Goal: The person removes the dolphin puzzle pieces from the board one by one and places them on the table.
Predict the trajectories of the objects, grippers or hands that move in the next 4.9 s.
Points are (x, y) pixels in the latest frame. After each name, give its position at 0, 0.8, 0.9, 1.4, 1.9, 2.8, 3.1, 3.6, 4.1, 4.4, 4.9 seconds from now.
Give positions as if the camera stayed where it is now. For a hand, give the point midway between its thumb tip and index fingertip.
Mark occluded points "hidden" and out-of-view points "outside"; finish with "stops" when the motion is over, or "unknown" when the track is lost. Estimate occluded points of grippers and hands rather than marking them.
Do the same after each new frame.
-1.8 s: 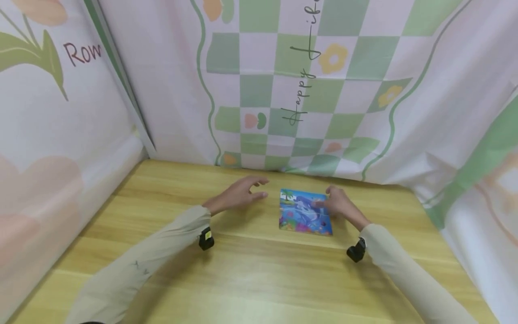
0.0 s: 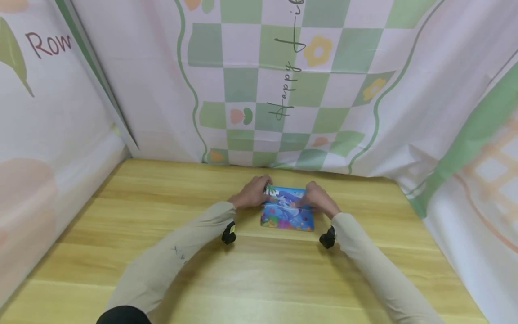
palm tree corner puzzle piece: (272, 193) (268, 189) (267, 185) (250, 187) (245, 193) stops
left hand: (284, 192) (276, 187) (274, 184) (258, 184) (251, 190) (255, 190) (256, 191) (256, 192) (256, 191) (257, 190) (260, 183)

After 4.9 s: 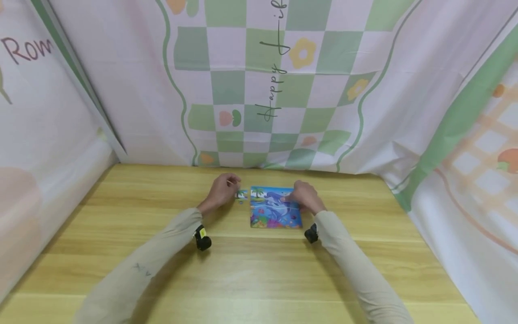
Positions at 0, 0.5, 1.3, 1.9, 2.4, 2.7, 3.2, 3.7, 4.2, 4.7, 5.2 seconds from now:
dolphin head puzzle piece: (274, 193) (274, 193) (274, 193) (275, 194) (274, 195) (275, 194) (275, 194) (274, 194) (273, 191) (248, 183) (227, 188)
left hand: (251, 184) (269, 185) (280, 194) (276, 188) (275, 198) (276, 200) (276, 198) (277, 197) (280, 189) (253, 181) (233, 185)

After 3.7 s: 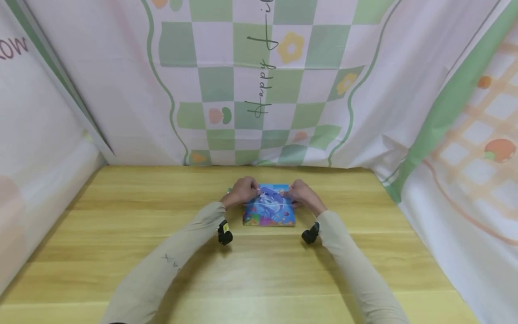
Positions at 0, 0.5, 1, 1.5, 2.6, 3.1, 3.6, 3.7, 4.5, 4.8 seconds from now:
dolphin head puzzle piece: (267, 191) (266, 188) (241, 181) (219, 187) (216, 193) stops
left hand: (270, 194) (272, 186) (246, 179) (225, 184) (221, 192) (222, 192) (220, 185) (220, 180) (271, 183) (278, 189)

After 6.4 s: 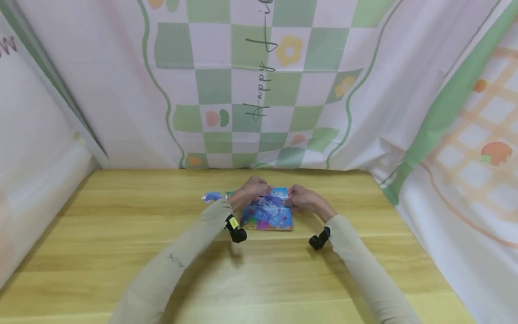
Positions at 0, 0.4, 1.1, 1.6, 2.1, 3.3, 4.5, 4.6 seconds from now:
blue sky corner puzzle piece: (280, 194) (281, 194) (279, 194) (280, 193) (276, 190) (212, 186) (190, 195) (190, 196)
left hand: (281, 187) (284, 194) (279, 187) (286, 193) (285, 186) (220, 182) (200, 191) (200, 191)

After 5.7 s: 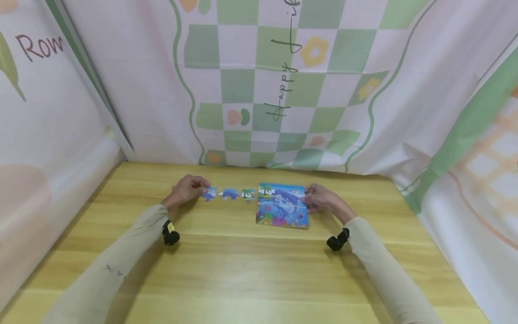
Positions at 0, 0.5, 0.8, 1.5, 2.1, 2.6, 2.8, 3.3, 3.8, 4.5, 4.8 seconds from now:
blue water edge puzzle piece: (265, 202) (265, 202) (265, 202) (265, 204) (266, 204) (266, 203) (265, 202) (264, 199) (250, 193) (240, 209) (243, 210)
left hand: (219, 189) (215, 184) (217, 182) (276, 201) (278, 203) (281, 201) (279, 197) (273, 192) (254, 187) (245, 200) (250, 204)

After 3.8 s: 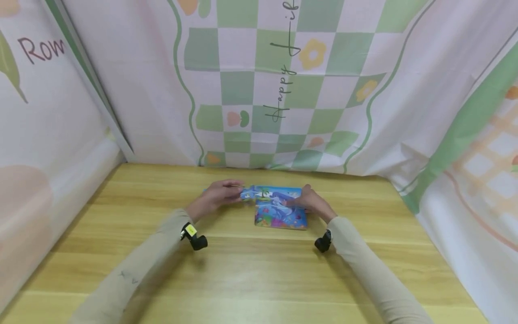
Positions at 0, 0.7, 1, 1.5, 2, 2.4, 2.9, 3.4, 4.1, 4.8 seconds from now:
blue water edge puzzle piece: (249, 194) (239, 210) (242, 211) (244, 212) (246, 212) (247, 212) (248, 212) (247, 213) (247, 213) hidden
left hand: (253, 188) (245, 201) (249, 205) (250, 208) (252, 209) (252, 210) (252, 208) (254, 202) (280, 201) (291, 204)
right hand: (307, 194) (307, 194) (307, 194) (307, 194) (309, 195) (308, 194) (309, 194) (308, 194) (308, 205) (308, 203)

